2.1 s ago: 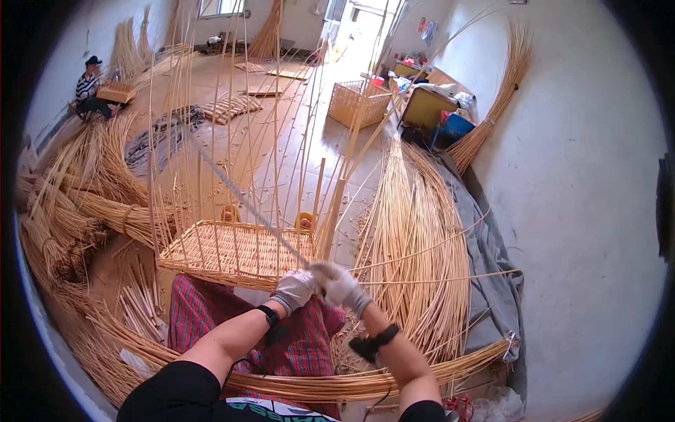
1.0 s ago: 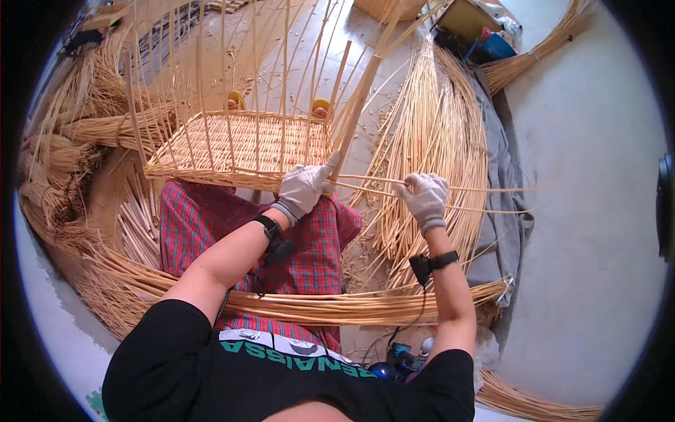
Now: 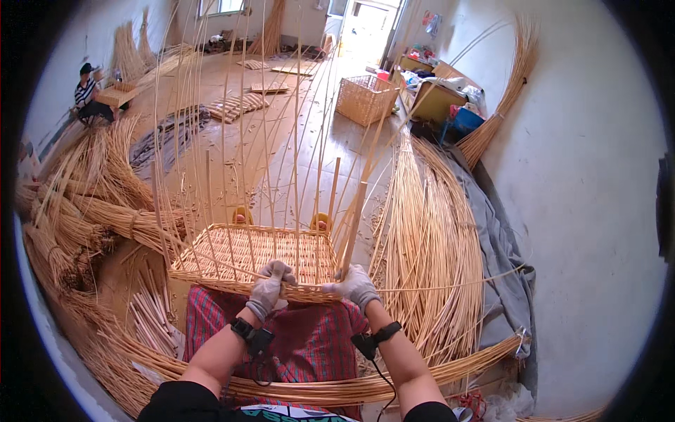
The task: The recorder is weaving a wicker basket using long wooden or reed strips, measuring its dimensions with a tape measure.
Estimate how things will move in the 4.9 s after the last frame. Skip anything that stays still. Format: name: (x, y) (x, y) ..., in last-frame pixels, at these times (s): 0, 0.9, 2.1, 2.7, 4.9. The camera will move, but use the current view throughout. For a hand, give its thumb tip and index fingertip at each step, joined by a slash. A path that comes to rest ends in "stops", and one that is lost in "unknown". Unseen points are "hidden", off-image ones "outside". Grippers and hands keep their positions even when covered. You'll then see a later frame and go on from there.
long reed strip: (264, 277) (427, 204) hidden hidden hidden
left hand: (281, 261)/(289, 269) (346, 264)/(353, 249) (287, 302)/(281, 281) stops
right hand: (322, 287)/(339, 276) (355, 272)/(362, 270) (293, 263)/(294, 257) (290, 240)/(288, 247) (306, 336)/(300, 329)

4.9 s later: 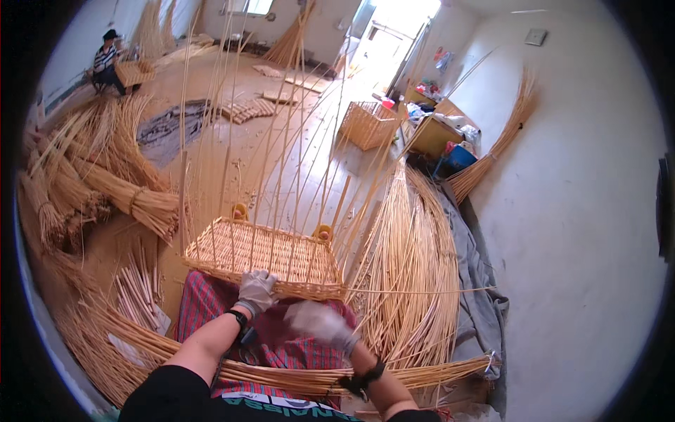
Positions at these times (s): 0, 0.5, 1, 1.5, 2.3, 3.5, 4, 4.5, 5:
unfinished wicker basket with upright stakes: (266, 256) (276, 259) (276, 258) (276, 258) (272, 256) (287, 270) (277, 260) (259, 261) (258, 258)
long reed strip: hidden hidden (366, 313) (464, 280) (441, 304) (432, 295) (428, 296) (381, 298) (387, 285)
left hand: (283, 298)/(275, 279) (266, 302)/(270, 280) (219, 300)/(224, 296) (263, 312)/(266, 316) (247, 282)/(244, 265) (234, 279)/(248, 268) (244, 283)/(248, 264) (252, 287)/(245, 257) (262, 280)/(256, 256)
right hand: (300, 324)/(296, 317) (281, 367)/(284, 364) (338, 317)/(341, 312) (324, 301)/(326, 292) (364, 297)/(367, 298) (356, 297)/(355, 296) (358, 293)/(358, 294) (371, 293)/(371, 295) (366, 287)/(367, 289)

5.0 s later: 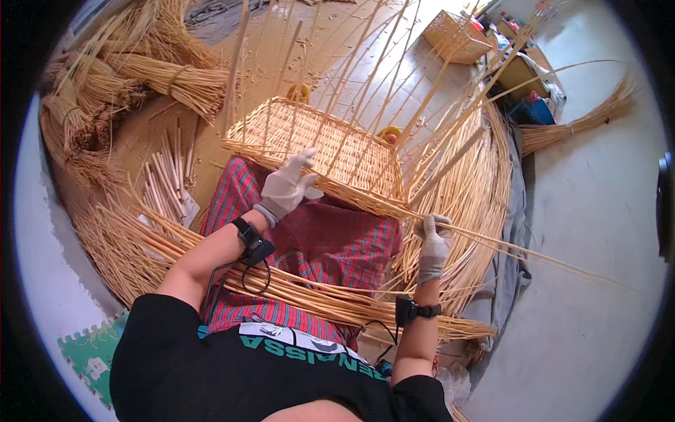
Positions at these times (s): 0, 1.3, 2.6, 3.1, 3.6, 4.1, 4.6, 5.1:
long reed strip: (464, 232) (476, 219) (470, 215) (445, 224) hidden hidden hidden hidden
long reed strip: hidden hidden hidden hidden (378, 246) (409, 221) (419, 249) (423, 227)
left hand: (314, 177)/(315, 149) (345, 175)/(330, 179) (376, 184)/(367, 188) (313, 186)/(322, 177) (288, 199)/(288, 194) (275, 171)/(281, 151) (275, 165)/(279, 152) (322, 166)/(316, 157)
right hand: (429, 217)/(429, 219) (423, 210)/(401, 209) (451, 208)/(434, 209) (317, 254)/(319, 251) (359, 222)/(361, 214) (437, 222)/(439, 222) (418, 238)/(417, 237) (407, 217)/(409, 218)

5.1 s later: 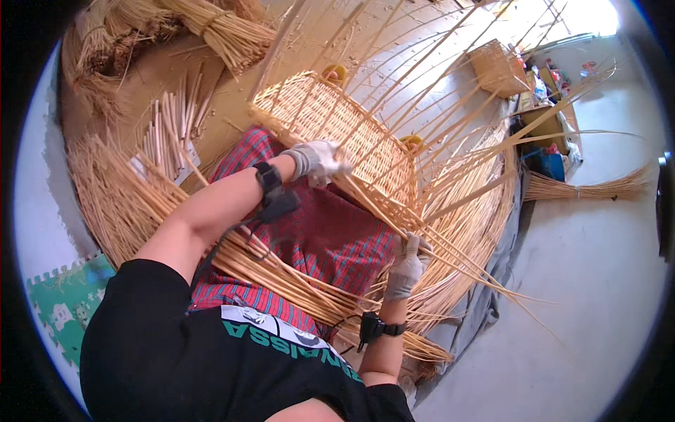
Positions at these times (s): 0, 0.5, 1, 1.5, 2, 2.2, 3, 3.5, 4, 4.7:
long reed strip: (427, 251) (417, 71) (450, 232) (453, 254) (453, 174) (473, 105) (483, 258) hidden hidden hidden
left hand: (346, 161)/(342, 149) (349, 157)/(333, 163) (353, 171)/(335, 163) (353, 150)/(339, 144) (373, 188)/(364, 190) (377, 178)/(365, 183) (402, 208)/(397, 207) (406, 206)/(397, 204) (395, 195)/(398, 184) (266, 90)/(260, 85)
right hand: (413, 236)/(415, 237) (404, 72)/(431, 62) (419, 213)/(398, 208) (420, 223)/(422, 225) (429, 183)/(438, 173) (439, 136)/(467, 117) (451, 233)/(462, 231) (436, 229)/(440, 219) (425, 218)/(439, 210) (400, 214)/(427, 205)

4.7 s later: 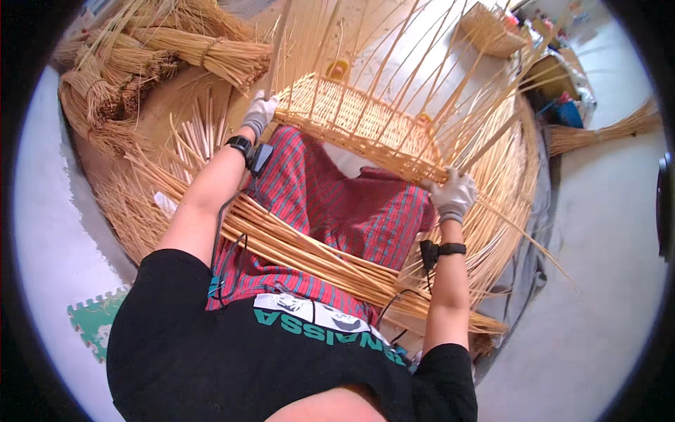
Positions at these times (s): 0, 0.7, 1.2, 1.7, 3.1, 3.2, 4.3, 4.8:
unfinished wicker basket with upright stakes: (356, 127) (386, 102) (384, 84) (362, 119) (345, 120) (345, 120) (351, 123) (346, 118)
long reed strip: hidden hidden hidden hidden (426, 218) (431, 209) (481, 188) (385, 22)
left hand: (276, 97)/(270, 94) (365, 100)/(377, 75) (368, 83)/(378, 66) (328, 141)/(340, 131) (304, 149)/(311, 144) (311, 155)/(319, 149) (349, 142)/(346, 136) (352, 130)/(344, 136)
right hand: (427, 182)/(450, 168) (370, 109)/(406, 86) (378, 87)/(403, 74) (373, 142)/(388, 124) (375, 183)/(376, 174) (376, 182)/(378, 172) (463, 181)/(467, 181) (376, 32)/(402, 11)

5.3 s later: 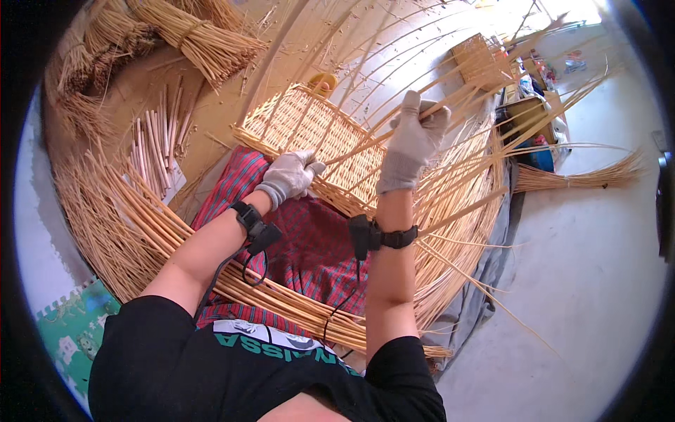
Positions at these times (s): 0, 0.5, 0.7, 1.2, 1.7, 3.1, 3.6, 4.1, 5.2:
unfinished wicker basket with upright stakes: (316, 146) (319, 149) (325, 152) (329, 152) (332, 155) (337, 159) (337, 161) (341, 162) (324, 169)
long reed strip: (432, 110) (432, 162) (412, 249) (461, 237) (453, 184) (465, 166) (482, 250) (479, 263) hidden
left hand: (321, 166)/(313, 170) (334, 178)/(308, 167) (333, 175)/(310, 169) (326, 165)/(308, 164) (352, 191)/(344, 192) (385, 205)/(374, 203) (387, 207)/(377, 204) (399, 187)/(389, 173) (229, 127)/(233, 110)
right hand: (409, 95)/(411, 105) (414, 152)/(408, 153) (408, 232)/(390, 234) (407, 211)/(394, 214) (417, 191)/(423, 189) (429, 189)/(441, 181) (460, 231)/(448, 228) (452, 252)/(439, 245) (375, 252)/(372, 244)

